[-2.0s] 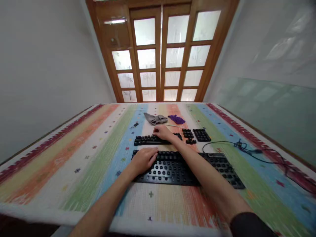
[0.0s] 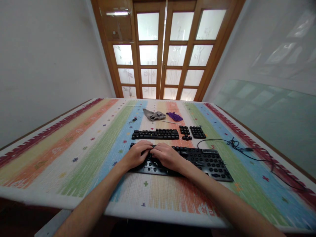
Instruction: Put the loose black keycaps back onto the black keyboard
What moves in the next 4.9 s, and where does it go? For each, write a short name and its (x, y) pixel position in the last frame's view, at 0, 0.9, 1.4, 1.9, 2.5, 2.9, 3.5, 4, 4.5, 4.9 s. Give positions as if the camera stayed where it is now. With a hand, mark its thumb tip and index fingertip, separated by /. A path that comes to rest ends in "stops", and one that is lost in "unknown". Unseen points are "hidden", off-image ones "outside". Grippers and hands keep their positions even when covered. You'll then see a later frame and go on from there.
left hand: (149, 149)/(154, 149) (150, 155)/(154, 154) stops

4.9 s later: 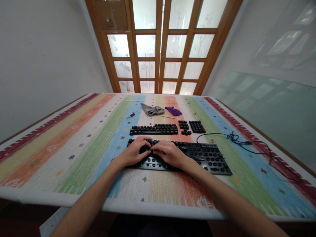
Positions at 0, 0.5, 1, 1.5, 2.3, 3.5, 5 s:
left hand: (150, 151)/(151, 150) (150, 150)/(151, 148) (149, 151)/(150, 149) (150, 151)/(151, 151) (151, 152)/(154, 149) (153, 152)/(158, 142) (157, 160)/(160, 147)
right hand: (154, 151)/(151, 152) (156, 148)/(153, 148) (156, 148)/(153, 149) (155, 151)/(151, 155) (153, 153)/(153, 155) (157, 156)/(156, 157) (156, 124)/(155, 125)

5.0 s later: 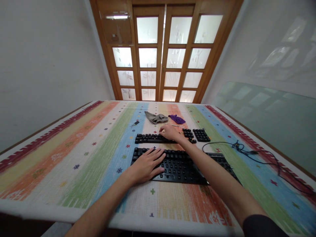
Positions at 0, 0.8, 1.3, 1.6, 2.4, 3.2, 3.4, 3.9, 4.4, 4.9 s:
black keycap: (160, 132) (164, 131) (167, 153) (167, 159) (166, 158) (165, 159) hidden hidden hidden hidden
left hand: (164, 170)/(167, 156) (165, 172)/(166, 153) (165, 172)/(166, 150) (163, 166)/(166, 151) (162, 163)/(167, 158) (161, 163)/(168, 160) (162, 164)/(168, 161) (161, 165)/(166, 162) (162, 165)/(167, 161) (166, 169)/(169, 158)
right hand: (161, 132)/(159, 133) (164, 131)/(164, 130) (170, 156)/(169, 155) (169, 161)/(169, 160) (168, 160)/(167, 159) (167, 160)/(167, 161) (169, 163)/(166, 164) (166, 169)/(165, 168) (165, 168)/(164, 167) (168, 141)/(166, 143)

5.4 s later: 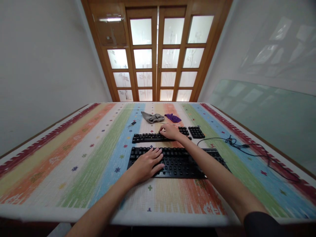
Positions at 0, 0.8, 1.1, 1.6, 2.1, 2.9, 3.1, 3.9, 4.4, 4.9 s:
black keycap: (160, 132) (159, 131) (159, 131) (162, 129) (167, 151) (166, 155) stops
left hand: (164, 167)/(165, 156) (165, 168)/(166, 156) (165, 169)/(166, 156) (165, 168)/(166, 155) (165, 168)/(165, 149) (162, 163)/(167, 159) (162, 163)/(167, 159) (163, 164)/(168, 158) (163, 164)/(169, 154) (163, 164)/(167, 155)
right hand: (161, 131)/(159, 132) (160, 131)/(157, 131) (160, 131)/(157, 130) (162, 131)/(161, 129) (168, 152)/(167, 153) (168, 158)/(164, 156) (168, 158)/(164, 156) (168, 158)/(166, 160) stops

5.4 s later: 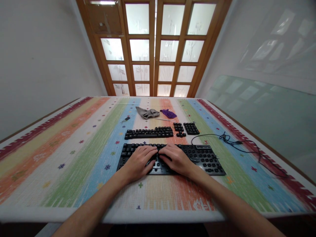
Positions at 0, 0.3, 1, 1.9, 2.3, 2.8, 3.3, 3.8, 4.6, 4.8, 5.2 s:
black keycap: hidden hidden hidden hidden hidden hidden (157, 128) (156, 128) (153, 126) (153, 129) (160, 138)
right hand: (160, 156)/(159, 156) (160, 156)/(158, 157) (160, 156)/(159, 161) (160, 156)/(159, 158) (161, 159)/(159, 158) (166, 145)/(162, 141) (158, 128)/(156, 127) (157, 127)/(156, 128) (153, 126)/(151, 128) (154, 129)/(152, 131) (159, 138)/(160, 140)

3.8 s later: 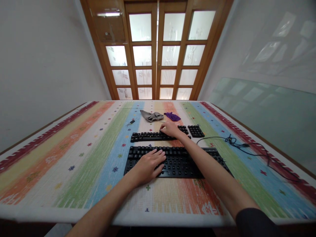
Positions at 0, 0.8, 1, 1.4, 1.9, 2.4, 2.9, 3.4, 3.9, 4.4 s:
black keycap: (161, 130) (158, 129) (159, 132) (166, 140) (172, 150) (169, 154) (168, 156) (168, 156) hidden hidden
left hand: (163, 165)/(168, 158) (162, 165)/(168, 158) (162, 165)/(167, 159) (164, 162)/(165, 159) (165, 159)/(164, 158) (165, 158)/(164, 154) (165, 158)/(167, 155) (165, 158)/(168, 154) (165, 161)/(170, 156) (166, 160)/(170, 157)
right hand: (162, 130)/(160, 130) (158, 129)/(156, 130) (159, 132)/(157, 134) (165, 140)/(165, 143) (171, 151)/(171, 149) (169, 157)/(170, 153) (169, 158)/(169, 158) (170, 158)/(169, 159) (170, 165)/(166, 162) (172, 162)/(169, 162)

